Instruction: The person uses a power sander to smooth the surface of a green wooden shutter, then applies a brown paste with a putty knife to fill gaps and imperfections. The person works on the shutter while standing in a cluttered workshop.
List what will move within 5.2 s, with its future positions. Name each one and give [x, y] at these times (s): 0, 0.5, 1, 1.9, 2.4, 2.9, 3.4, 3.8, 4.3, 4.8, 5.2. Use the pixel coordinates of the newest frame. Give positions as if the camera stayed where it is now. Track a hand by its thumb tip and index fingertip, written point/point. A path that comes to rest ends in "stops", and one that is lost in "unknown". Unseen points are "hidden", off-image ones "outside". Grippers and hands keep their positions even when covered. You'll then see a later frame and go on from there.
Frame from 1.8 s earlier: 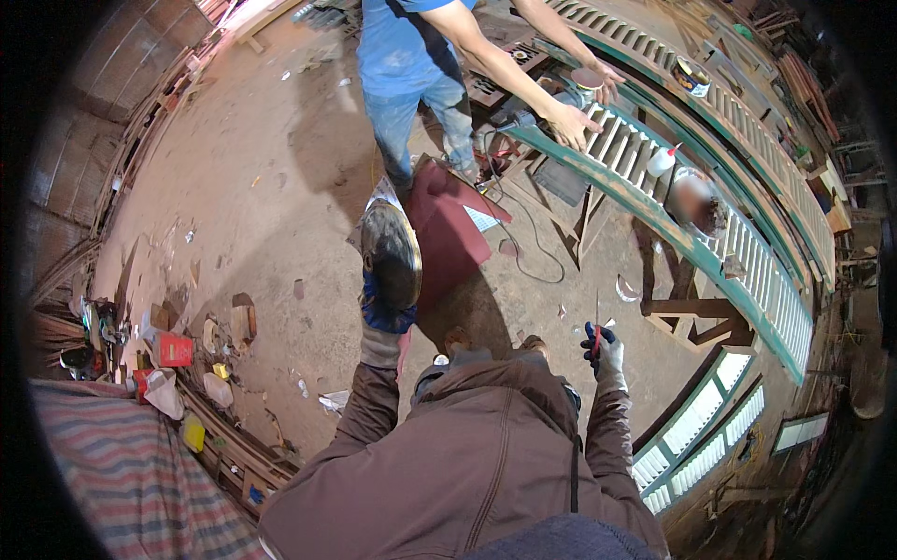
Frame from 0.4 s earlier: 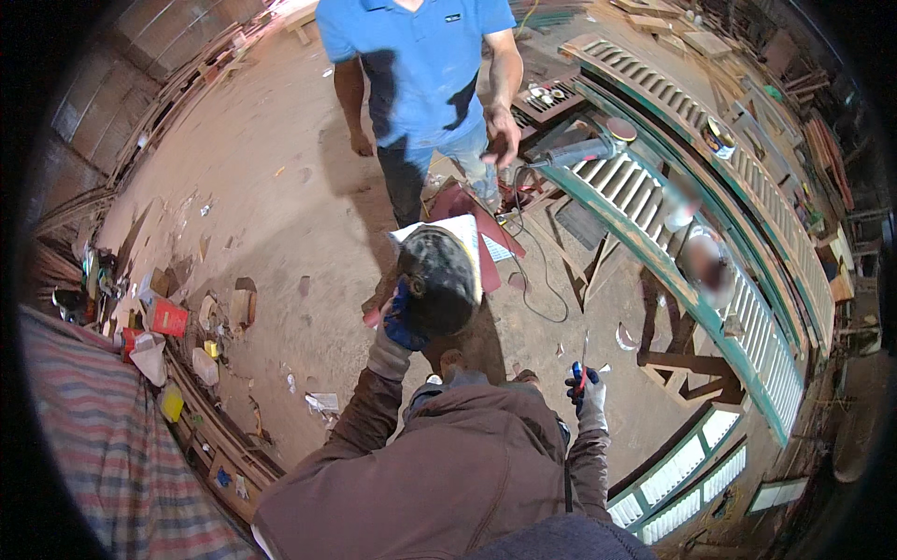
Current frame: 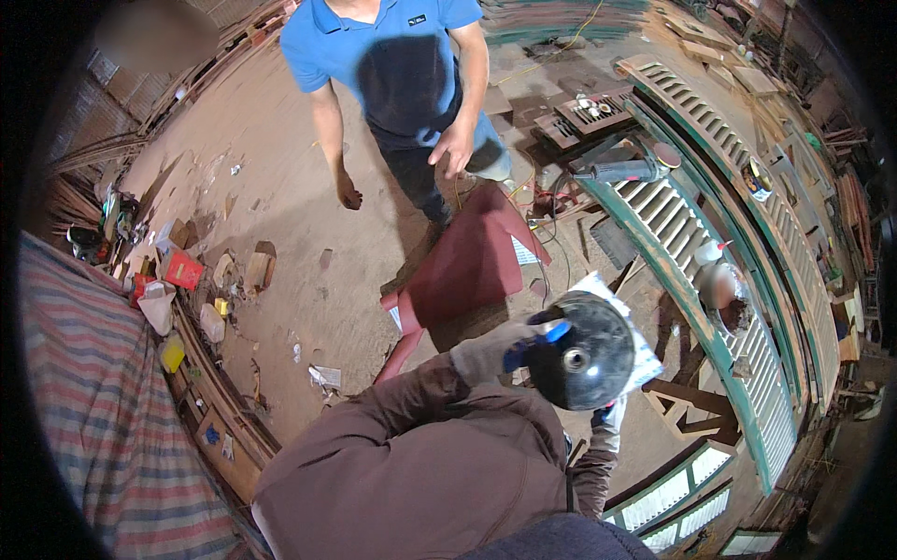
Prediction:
black round sanding pad with sandpaper: [580, 350] [588, 271] [572, 275] [556, 274] [555, 284] [529, 307] [525, 300] [523, 296] [522, 306] [505, 304] [497, 311]
red-handled scissors: [613, 386] [651, 385] [615, 351] [608, 342] [607, 341] [585, 347] [582, 340] [583, 347] [586, 355] [576, 347] [569, 352]
left hand: [564, 324]/[579, 317] [550, 255]/[571, 248] [530, 260]/[554, 258] [510, 283]/[517, 257] [506, 281]/[523, 254] [511, 300]/[522, 283] [505, 291]/[517, 277] [501, 288]/[516, 266] [499, 299]/[510, 272] [481, 301]/[496, 271] [474, 304]/[488, 275]
right hand: [618, 385]/[616, 370] [630, 395]/[652, 365] [589, 363]/[616, 333] [583, 352]/[615, 327] [575, 348]/[617, 315] [566, 353]/[582, 334] [563, 346]/[578, 330] [562, 351]/[582, 330] [564, 363]/[582, 339] [551, 363]/[571, 334] [545, 366]/[562, 337]

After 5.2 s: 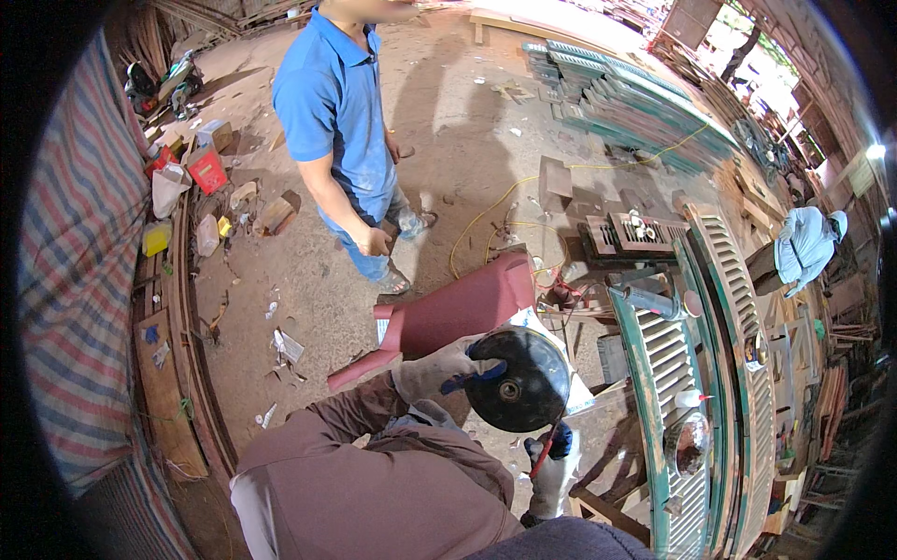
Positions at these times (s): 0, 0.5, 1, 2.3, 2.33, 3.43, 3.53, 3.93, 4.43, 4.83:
black round sanding pad with sandpaper: [517, 379] [518, 380] [515, 382] [517, 388] [517, 386] [508, 388] [506, 387] [504, 385] [508, 386] [499, 379]
red-handled scissors: [549, 438] [548, 440] [544, 439] [541, 446] [542, 444] [532, 440] [526, 443] [521, 441] [528, 442] [531, 436]
left hand: [503, 366]/[521, 345] [506, 368]/[522, 349] [503, 371]/[518, 350] [505, 375]/[520, 359] [506, 373]/[521, 358] [501, 373]/[513, 360] [497, 370]/[507, 358] [490, 365]/[501, 353] stops
right hand: [523, 441]/[549, 423] [524, 436]/[551, 418] [521, 437]/[542, 432] [521, 440]/[541, 437] [522, 439]/[541, 436] [510, 442]/[530, 433] [507, 440]/[527, 432] [509, 439]/[526, 431] [507, 438]/[531, 431] [517, 443]/[532, 424]

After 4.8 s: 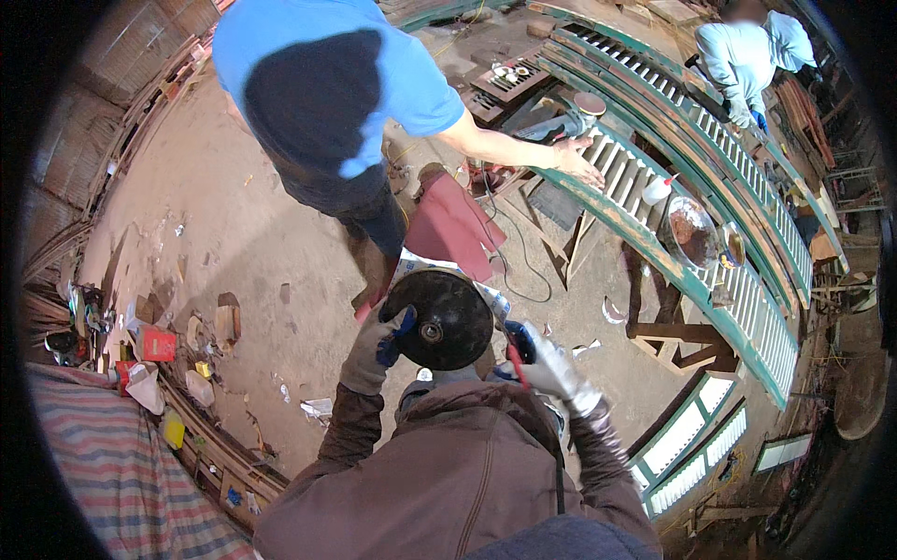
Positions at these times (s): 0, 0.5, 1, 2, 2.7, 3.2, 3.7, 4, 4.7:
black round sanding pad with sandpaper: [437, 319] [425, 298] [443, 307] [465, 283] [490, 279] [486, 288] [475, 290] [471, 295] [463, 314]
red-handled scissors: [510, 346] [492, 303] [508, 316] [539, 315] [563, 329] [560, 325] [555, 326] [550, 327] [540, 334]
left hand: [414, 309]/[420, 292] [387, 300]/[403, 285] [408, 302]/[422, 288] [427, 286]/[432, 261] [452, 270]/[456, 249] [457, 280]/[465, 251] [448, 284]/[458, 257] [445, 290]/[454, 262] [443, 307]/[451, 275]
right hand: [500, 363]/[505, 333] [475, 319]/[476, 290] [491, 332]/[497, 303] [511, 328]/[537, 302] [560, 328]/[581, 304] [557, 327]/[574, 295] [550, 331]/[569, 297] [542, 329]/[567, 295] [522, 339]/[551, 300]

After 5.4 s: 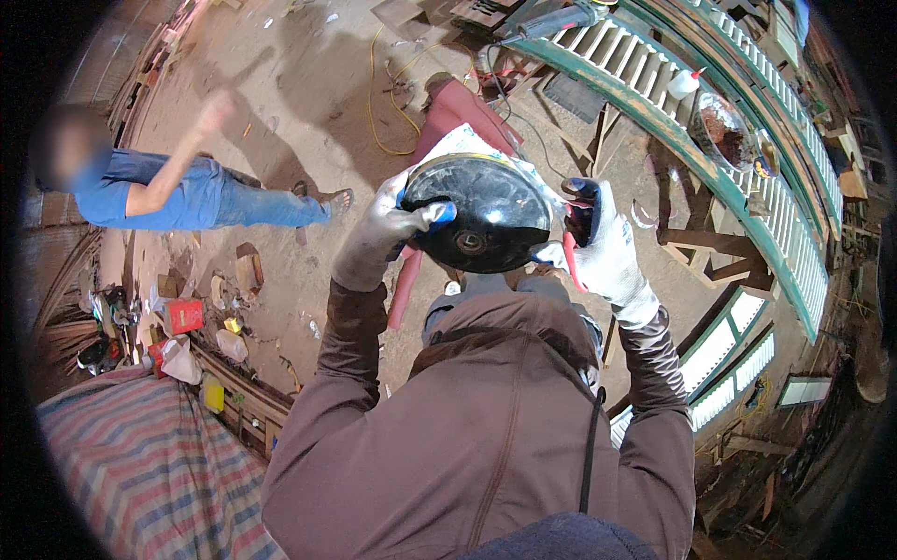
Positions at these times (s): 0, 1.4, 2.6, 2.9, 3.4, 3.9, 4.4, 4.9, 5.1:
black round sanding pad with sandpaper: [476, 213] [476, 237] [486, 250] [489, 256] [494, 260] [502, 225] [497, 222] [491, 220] [489, 219]
red-handled scissors: [566, 231] [564, 244] [563, 245] [562, 246] [566, 253] [581, 232] [579, 236] [580, 244] [580, 243]
left hand: [450, 207]/[455, 168] [455, 234]/[465, 191] [476, 245]/[491, 211] [480, 253]/[492, 210] [484, 256]/[494, 216] [476, 230]/[481, 201] [457, 211]/[467, 188] [453, 208]/[463, 187] [450, 206]/[459, 187]
right hand: [535, 251]/[576, 186] [564, 252]/[574, 198] [562, 256]/[567, 213] [567, 258]/[570, 213] [570, 264]/[569, 231] [559, 249]/[588, 210] [574, 247]/[595, 200] [575, 253]/[598, 210] [575, 256]/[596, 213]

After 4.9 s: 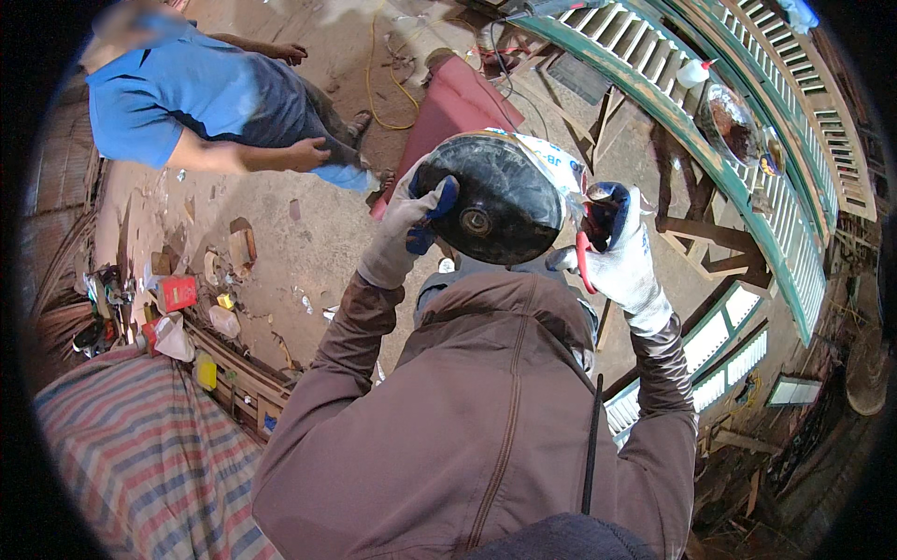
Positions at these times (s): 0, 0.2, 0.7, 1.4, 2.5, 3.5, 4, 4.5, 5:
black round sanding pad with sandpaper: [486, 197] [485, 197] [482, 206] [483, 204] [484, 222] [484, 233] [512, 193] [535, 203] [530, 197]
red-handled scissors: [579, 227] [579, 226] [576, 225] [578, 219] [572, 232] [567, 244] [629, 195] [635, 195] [623, 185]
left hand: [447, 184]/[458, 162] [444, 181]/[454, 162] [449, 187]/[456, 164] [453, 196]/[457, 160] [463, 223]/[475, 182] [463, 238]/[475, 198] [471, 201]/[483, 163] [475, 148]/[509, 141] [452, 156]/[499, 150]
right hand: [573, 236]/[600, 193] [574, 239]/[597, 196] [574, 236]/[594, 189] [577, 232]/[603, 178] [584, 245]/[594, 183] [570, 255]/[584, 204] [604, 223]/[612, 181] [592, 223]/[601, 187] [581, 208]/[597, 178]

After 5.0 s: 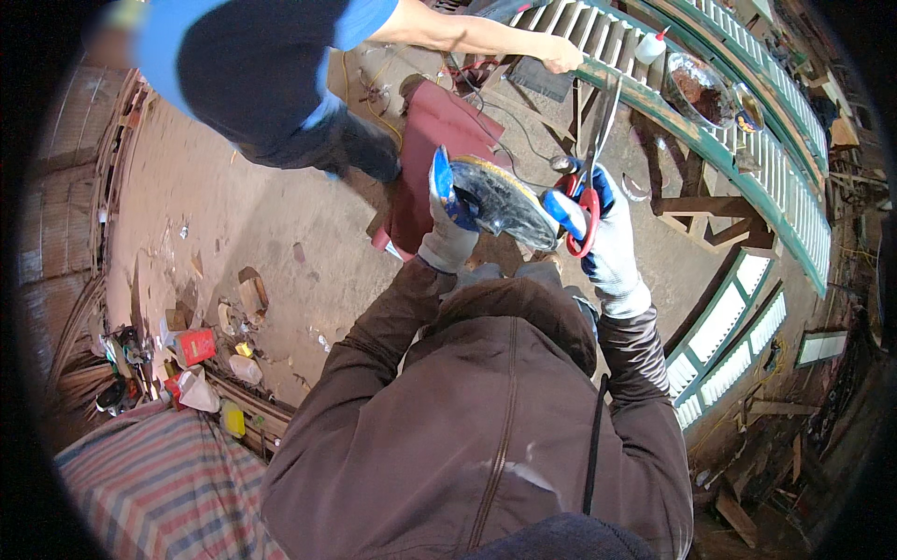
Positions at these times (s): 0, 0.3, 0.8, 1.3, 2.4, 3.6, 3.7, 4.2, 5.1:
black round sanding pad with sandpaper: [502, 202] [500, 210] [499, 222] [556, 189] [601, 193] hidden hidden hidden hidden
red-handled scissors: [584, 171] [576, 181] [571, 191] [634, 187] [677, 204] [537, 210] [523, 206] [525, 212] [733, 150]
left hand: [425, 177]/[469, 163] [431, 174]/[469, 167] [430, 181]/[471, 180] [477, 168]/[497, 154] [573, 209]/[597, 177] [546, 216]/[564, 207] [527, 199]/[557, 203] [527, 207]/[551, 219] [677, 110]/[664, 110]
right hand: [546, 202]/[559, 170] [545, 209]/[550, 180] [540, 222]/[548, 196] [596, 206]/[619, 170] [660, 200]/[660, 184] [557, 250]/[573, 214] [531, 248]/[549, 211] [513, 255]/[543, 219] [728, 164]/[743, 156]

